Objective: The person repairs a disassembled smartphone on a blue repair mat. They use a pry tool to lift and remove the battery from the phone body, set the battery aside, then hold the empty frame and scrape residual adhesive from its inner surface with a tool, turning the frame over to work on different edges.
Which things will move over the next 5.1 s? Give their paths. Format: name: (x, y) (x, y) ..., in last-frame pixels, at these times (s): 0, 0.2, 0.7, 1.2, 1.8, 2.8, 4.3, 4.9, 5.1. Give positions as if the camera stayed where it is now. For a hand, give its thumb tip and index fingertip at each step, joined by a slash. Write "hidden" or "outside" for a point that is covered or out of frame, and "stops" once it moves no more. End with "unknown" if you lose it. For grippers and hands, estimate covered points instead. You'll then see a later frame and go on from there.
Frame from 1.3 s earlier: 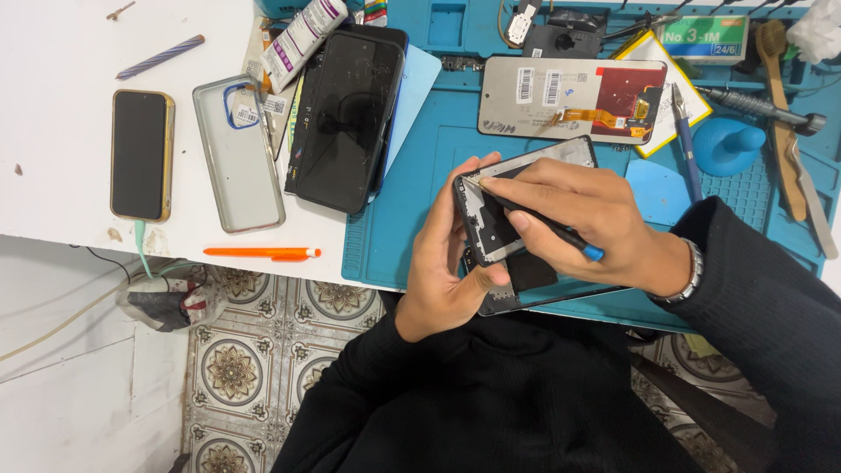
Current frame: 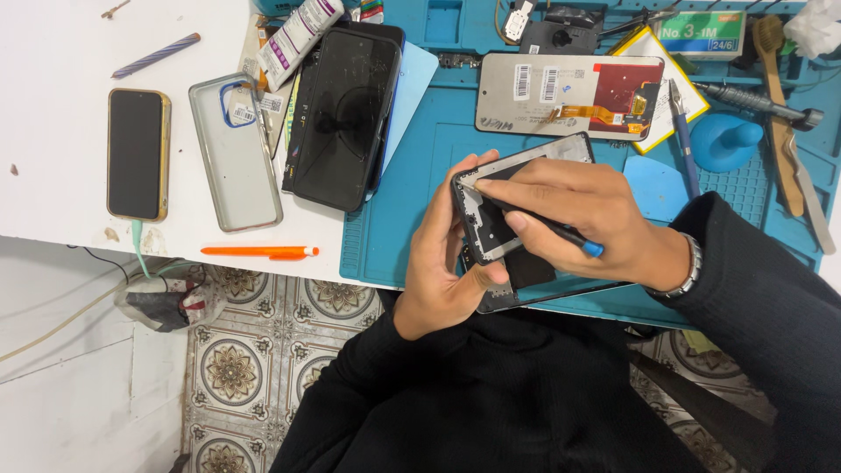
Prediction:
phone frame with silver and black inner plate: (530, 196) (529, 196) (523, 200) (501, 184) (485, 177) (455, 165) (493, 192) (511, 196) (500, 192)
black scraping tool with blue cap: (540, 219) (538, 221) (599, 170) (721, 107) (711, 71) (631, 83) (574, 176) (576, 178) (567, 183)
left hand: (501, 280)/(467, 156) (502, 282)/(467, 157) (501, 277)/(465, 155) (478, 260)/(431, 149) (474, 254)/(415, 147) (448, 238)/(381, 149) (473, 259)/(429, 151) (489, 258)/(454, 150) (473, 247)/(445, 142)
right hand: (512, 216)/(487, 184) (510, 221)/(485, 190) (577, 155)/(542, 135) (675, 97)/(701, 87) (720, 46)/(694, 62) (597, 95)/(608, 57) (560, 184)/(550, 177) (564, 182)/(549, 173) (559, 188)/(544, 179)

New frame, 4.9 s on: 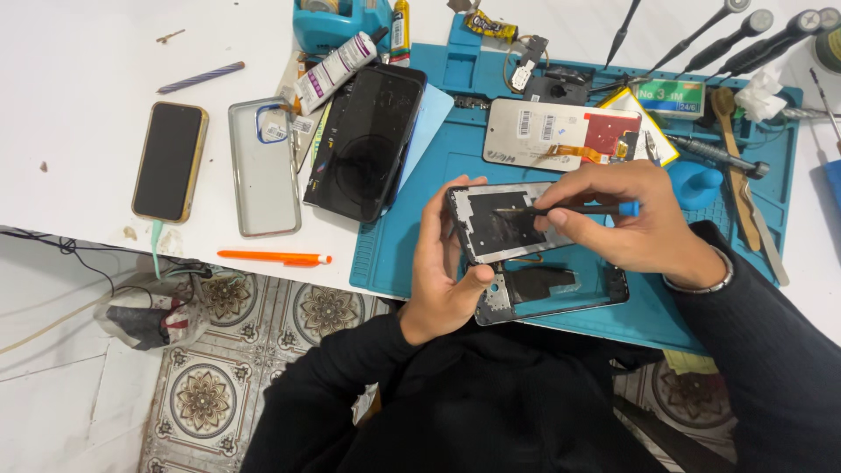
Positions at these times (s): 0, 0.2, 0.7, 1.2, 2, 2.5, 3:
black scraping tool with blue cap: (566, 210) (558, 214) (566, 225) (563, 229) (562, 228) (559, 231) (576, 225)
left hand: (488, 274)/(458, 180) (475, 264)/(450, 172) (479, 269)/(449, 172) stops
right hand: (556, 213)/(543, 204) (551, 218)/(538, 209) (559, 217)/(547, 225) (560, 217)/(550, 226) (561, 214)/(549, 227) (560, 221)/(546, 230) (571, 206)/(560, 226)

